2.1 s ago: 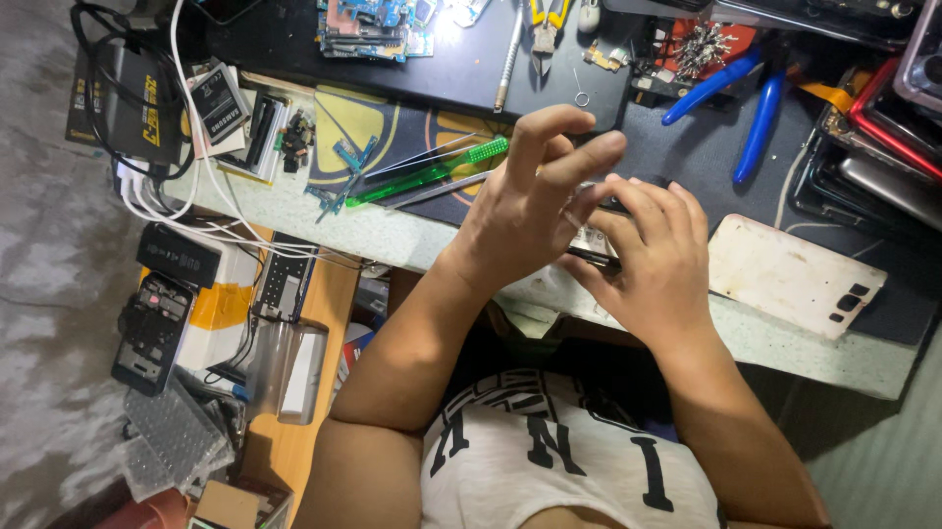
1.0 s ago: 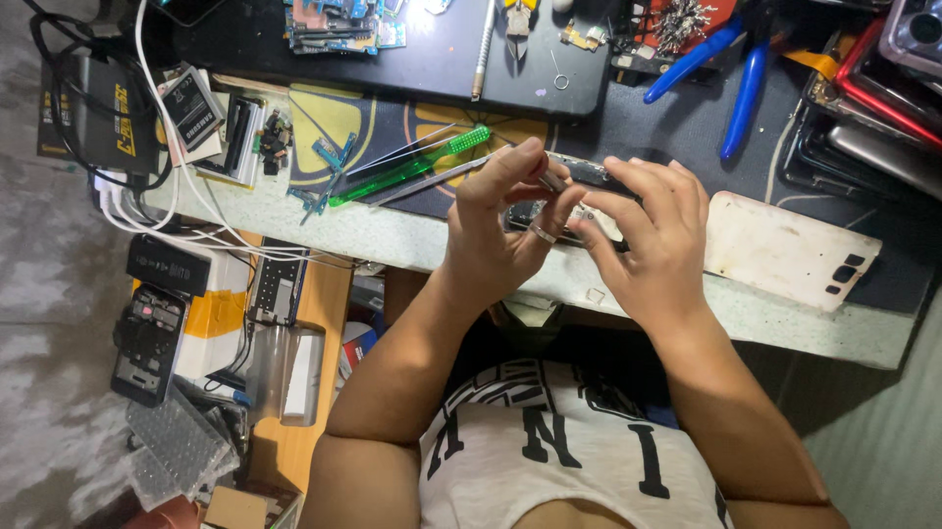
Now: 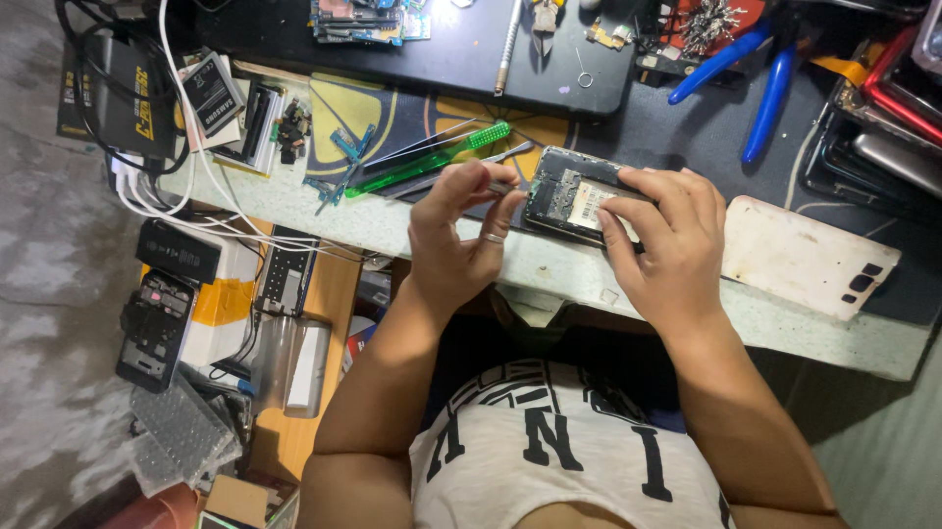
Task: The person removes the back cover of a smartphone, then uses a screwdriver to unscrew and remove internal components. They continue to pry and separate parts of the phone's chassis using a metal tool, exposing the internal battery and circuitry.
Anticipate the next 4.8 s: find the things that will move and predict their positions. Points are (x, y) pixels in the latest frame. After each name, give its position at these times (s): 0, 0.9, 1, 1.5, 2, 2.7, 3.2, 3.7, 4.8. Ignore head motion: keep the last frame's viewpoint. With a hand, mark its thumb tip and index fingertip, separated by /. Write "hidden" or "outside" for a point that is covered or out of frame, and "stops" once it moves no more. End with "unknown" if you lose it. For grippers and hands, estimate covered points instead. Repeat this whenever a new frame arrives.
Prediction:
red-capped precision screwdriver: (497, 187) (514, 196) (516, 197) hidden hidden (509, 201) (512, 198) hidden (508, 250)
left hand: (517, 197)/(482, 151) (513, 216)/(531, 181) (522, 207)/(526, 170) (544, 207)/(527, 179) (537, 205)/(514, 171) (525, 209)/(508, 191) (530, 210)/(506, 171) (550, 219)/(536, 180) (543, 252)/(469, 229)
right hand: (602, 211)/(610, 200) (605, 212)/(611, 201) (606, 214)/(610, 203) (604, 218)/(610, 205) (604, 219)/(610, 206) (603, 216)/(609, 205) (605, 217)/(609, 206) (604, 218)/(608, 205) (566, 255)/(557, 232)

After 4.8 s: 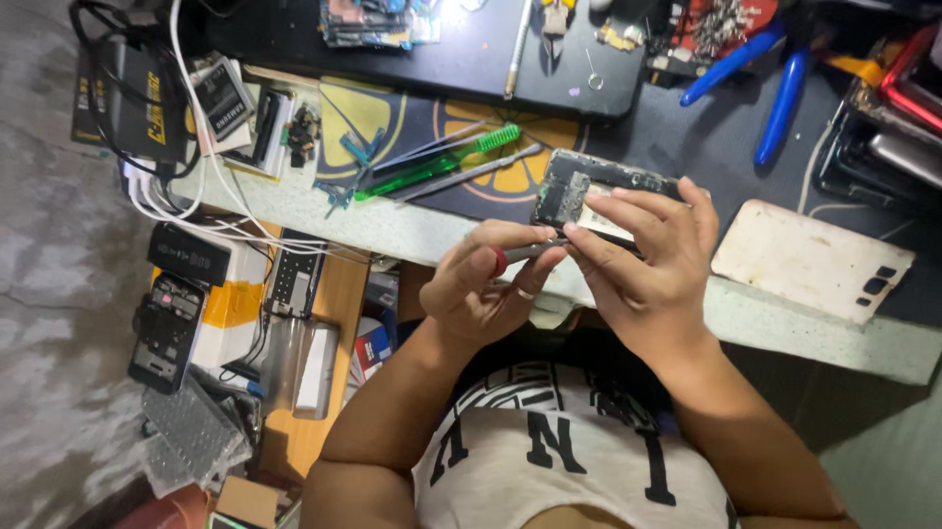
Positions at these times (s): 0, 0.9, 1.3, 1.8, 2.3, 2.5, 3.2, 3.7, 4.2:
black smartphone with back cover off: (621, 203) (602, 211) (602, 211) (602, 211) (602, 211) (602, 211) (624, 209) stops
red-capped precision screwdriver: (523, 253) (378, 183) (484, 177) (477, 167) (465, 209) (487, 217) (457, 158) (472, 142) (522, 192)
left hand: (557, 254)/(484, 233) (415, 191)/(324, 171) (481, 177)/(472, 173) (482, 172)/(468, 168) (485, 232)/(477, 190) (511, 222)/(505, 192) (497, 172)/(423, 103) (510, 160)/(434, 84) (552, 207)/(505, 154)
right hand: (579, 256)/(571, 233) (515, 165)/(514, 157) (515, 156)/(513, 157) (561, 165)/(563, 158) (575, 249)/(577, 229) (578, 252)/(584, 235) (616, 230)/(625, 223) (599, 233)/(610, 227) (592, 239)/(605, 226)

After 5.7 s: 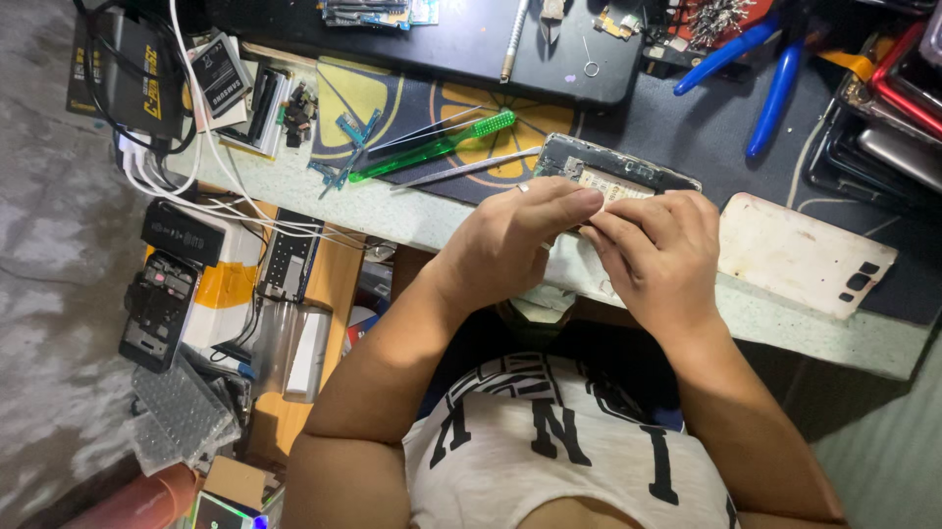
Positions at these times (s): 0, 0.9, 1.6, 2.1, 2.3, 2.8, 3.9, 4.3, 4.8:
red-capped precision screwdriver: hidden hidden hidden hidden hidden hidden (568, 214) (531, 188) (526, 189)
left hand: (561, 221)/(596, 194) (573, 233)/(601, 214) (570, 226)/(589, 206) (588, 228)/(616, 200) (565, 224)/(604, 195) (581, 206)/(578, 181) (566, 214)/(572, 173) (569, 186)/(536, 145) (548, 200)/(503, 143)

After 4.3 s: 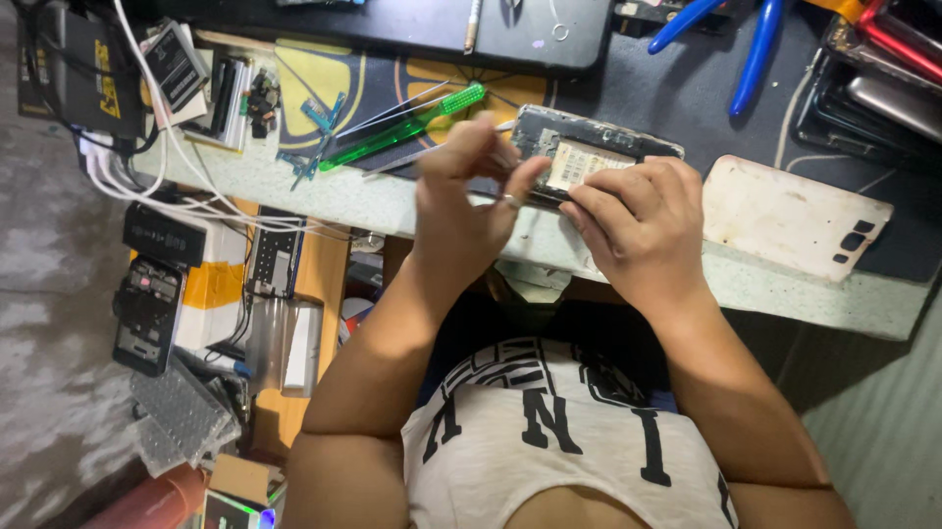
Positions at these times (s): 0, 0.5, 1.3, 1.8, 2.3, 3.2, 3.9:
black smartphone with back cover off: (596, 160) (593, 157) (590, 147) (589, 148) (590, 151) (574, 145) (573, 144)
red-capped precision screwdriver: (500, 165) (494, 166) (536, 161) (547, 168) (559, 176) (581, 185) hidden
left hand: (543, 160)/(500, 117) (522, 176)/(462, 118) (561, 167)/(511, 132) (560, 201)/(596, 172) (572, 181)/(563, 137) (583, 193)/(566, 166) (579, 193)/(609, 158)
right hand: (567, 207)/(578, 193) (563, 202)/(577, 185) (596, 211)/(611, 182) (596, 210)/(609, 184) (603, 215)/(625, 173) (602, 213)/(644, 157) (598, 216)/(639, 165)

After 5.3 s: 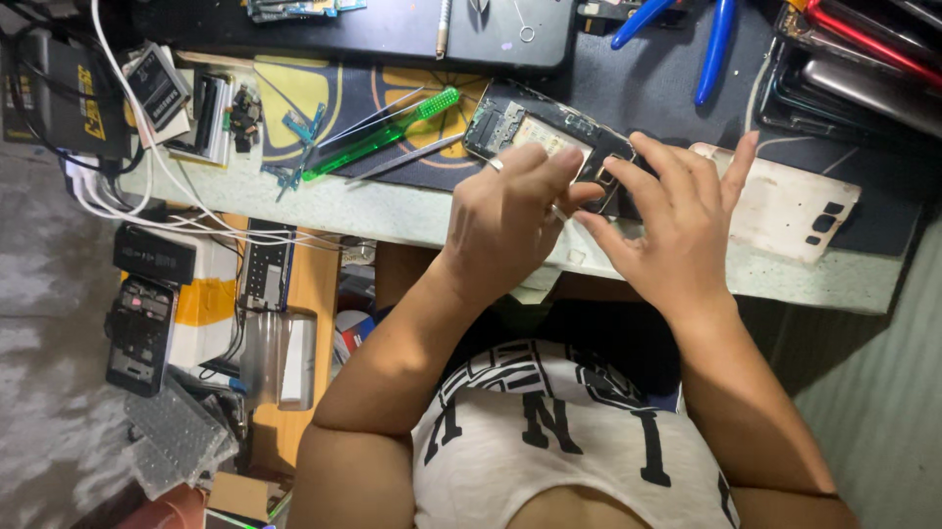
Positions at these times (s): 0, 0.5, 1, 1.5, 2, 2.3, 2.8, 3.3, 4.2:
red-capped precision screwdriver: (556, 209) hidden hidden hidden hidden hidden hidden (567, 183) (556, 184)
left hand: (586, 191)/(577, 149) (585, 192)/(578, 151) (577, 188)/(570, 135) (578, 193)/(581, 154) (577, 186)/(576, 148) (577, 192)/(573, 150) (573, 194)/(566, 157) (579, 188)/(568, 150) (586, 192)/(557, 159)
right hand: (579, 216)/(611, 166) (580, 218)/(610, 166) (581, 217)/(611, 163) (582, 218)/(611, 162) (580, 215)/(610, 160) (581, 216)/(611, 159) (587, 217)/(614, 163) (591, 209)/(613, 160) (605, 206)/(612, 182)

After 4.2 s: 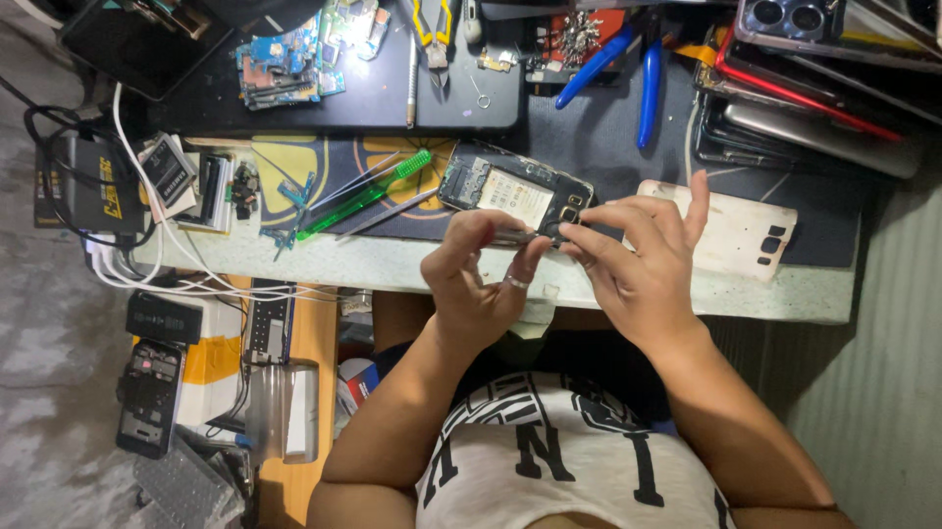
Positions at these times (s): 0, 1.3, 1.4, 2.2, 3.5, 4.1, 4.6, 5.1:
red-capped precision screwdriver: (511, 237) hidden hidden (573, 273) hidden (522, 276) (502, 257) (551, 186)
left hand: (541, 241)/(506, 217) (549, 275)/(563, 248) (549, 277)/(567, 251) (563, 283)/(576, 266) (552, 285)/(566, 270) (553, 276)/(508, 253) (536, 267)/(463, 236) (571, 199)/(533, 159)
right hand: (563, 251)/(565, 230) (568, 266)/(576, 230) (567, 267)/(576, 230) (577, 266)/(572, 232) (566, 267)/(569, 238) (559, 272)/(568, 241) (555, 278)/(561, 264) (556, 260)/(582, 223)

